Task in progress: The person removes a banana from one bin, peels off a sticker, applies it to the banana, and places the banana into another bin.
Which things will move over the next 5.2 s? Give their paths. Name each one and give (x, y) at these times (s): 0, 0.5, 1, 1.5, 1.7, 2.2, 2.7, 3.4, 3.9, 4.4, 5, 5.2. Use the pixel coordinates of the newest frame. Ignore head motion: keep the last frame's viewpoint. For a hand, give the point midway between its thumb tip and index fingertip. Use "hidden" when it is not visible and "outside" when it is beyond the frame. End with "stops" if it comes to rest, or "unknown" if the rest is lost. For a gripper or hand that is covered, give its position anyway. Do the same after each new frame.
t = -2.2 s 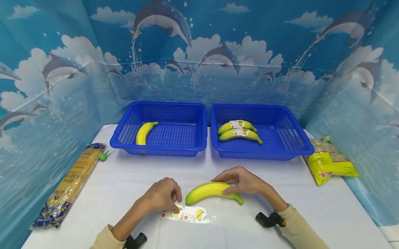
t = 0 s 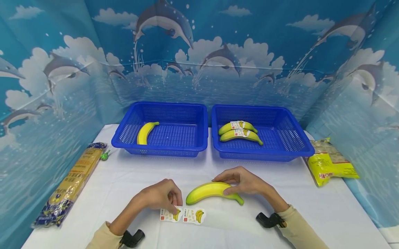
white banana label sticker: (171, 214) (180, 212) (191, 204) (201, 202) (202, 201) (204, 200) (204, 202) (203, 205) (206, 207) stops
clear sticker backing strip: (209, 217) (216, 218) (225, 207) (234, 202) (234, 202) (235, 200) (234, 199) (230, 194) (233, 198) (233, 198) (234, 199) (235, 196)
left hand: (185, 211) (193, 210) (205, 201) (214, 198) (215, 198) (209, 189) (207, 194) (210, 198) (211, 200) stops
right hand: (225, 187) (230, 180) (228, 187) (218, 197) (217, 198) (218, 196) (218, 196) (214, 199) (214, 201) (213, 203) (215, 206) (216, 206)

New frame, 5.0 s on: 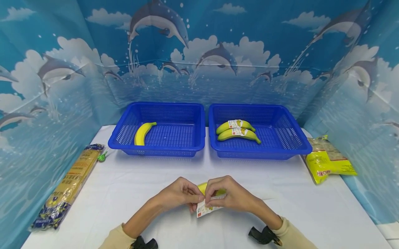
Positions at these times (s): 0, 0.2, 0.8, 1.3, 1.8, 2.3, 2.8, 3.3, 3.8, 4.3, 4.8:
white banana label sticker: (205, 207) (206, 207) (208, 211) (208, 208) (210, 203) (212, 197) (213, 192) (213, 192) (211, 189) stops
clear sticker backing strip: (231, 199) (232, 195) (236, 206) (238, 212) (237, 218) stops
left hand: (210, 201) (210, 201) (210, 205) (207, 209) (205, 215) (203, 214) (206, 210) (209, 196) (207, 189) stops
right hand: (212, 206) (213, 206) (214, 205) (215, 204) (216, 199) (218, 193) (218, 187) (218, 185) (220, 184) stops

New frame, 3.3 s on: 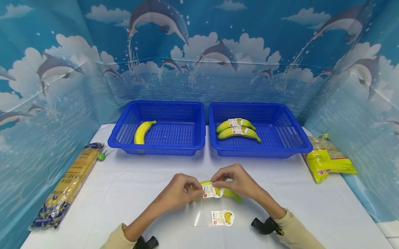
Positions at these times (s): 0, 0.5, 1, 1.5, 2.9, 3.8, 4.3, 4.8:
left hand: (210, 195) (208, 188) (207, 187) (206, 188) (210, 189) (209, 190) stops
right hand: (218, 184) (221, 182) (223, 182) (223, 182) (220, 187) (222, 191) (221, 192) (220, 189)

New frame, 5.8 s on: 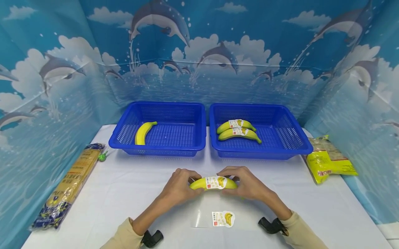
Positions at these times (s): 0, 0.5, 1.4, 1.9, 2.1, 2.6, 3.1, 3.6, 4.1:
yellow banana with green tips: (214, 183) (216, 181) (222, 179) (224, 177) (227, 176) (235, 173) (237, 172) (240, 163) (241, 148)
white banana label sticker: (216, 183) (218, 180) (224, 178) (226, 176) (229, 174) (238, 172) (240, 170) (243, 162) (245, 147)
left hand: (209, 186) (211, 184) (220, 181) (221, 178) (222, 172) (219, 156) (223, 153) (223, 150) (224, 149)
right hand: (224, 185) (226, 181) (232, 180) (235, 177) (239, 176) (249, 172) (251, 170) (254, 162) (256, 148)

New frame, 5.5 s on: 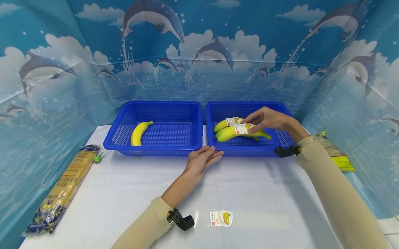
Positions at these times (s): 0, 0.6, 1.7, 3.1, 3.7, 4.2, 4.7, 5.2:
yellow banana with green tips: (242, 130) (239, 131) (239, 135) (237, 140) stops
white banana label sticker: (244, 129) (241, 130) (241, 135) (241, 140) stops
left hand: (220, 148) (220, 149) (219, 149) (219, 149) (219, 149) (219, 149) (216, 150) (212, 155)
right hand: (251, 128) (250, 127) (250, 132) (248, 130) (246, 128) (244, 133) (237, 137) (228, 138)

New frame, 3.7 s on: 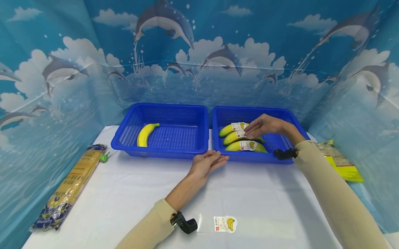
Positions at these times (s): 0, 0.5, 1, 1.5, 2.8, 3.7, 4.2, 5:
left hand: (225, 154) (225, 154) (222, 154) (218, 160) (211, 162) (180, 139) (149, 125) (114, 128)
right hand: (253, 134) (250, 138) (243, 142) (234, 143) (215, 151) (211, 155) stops

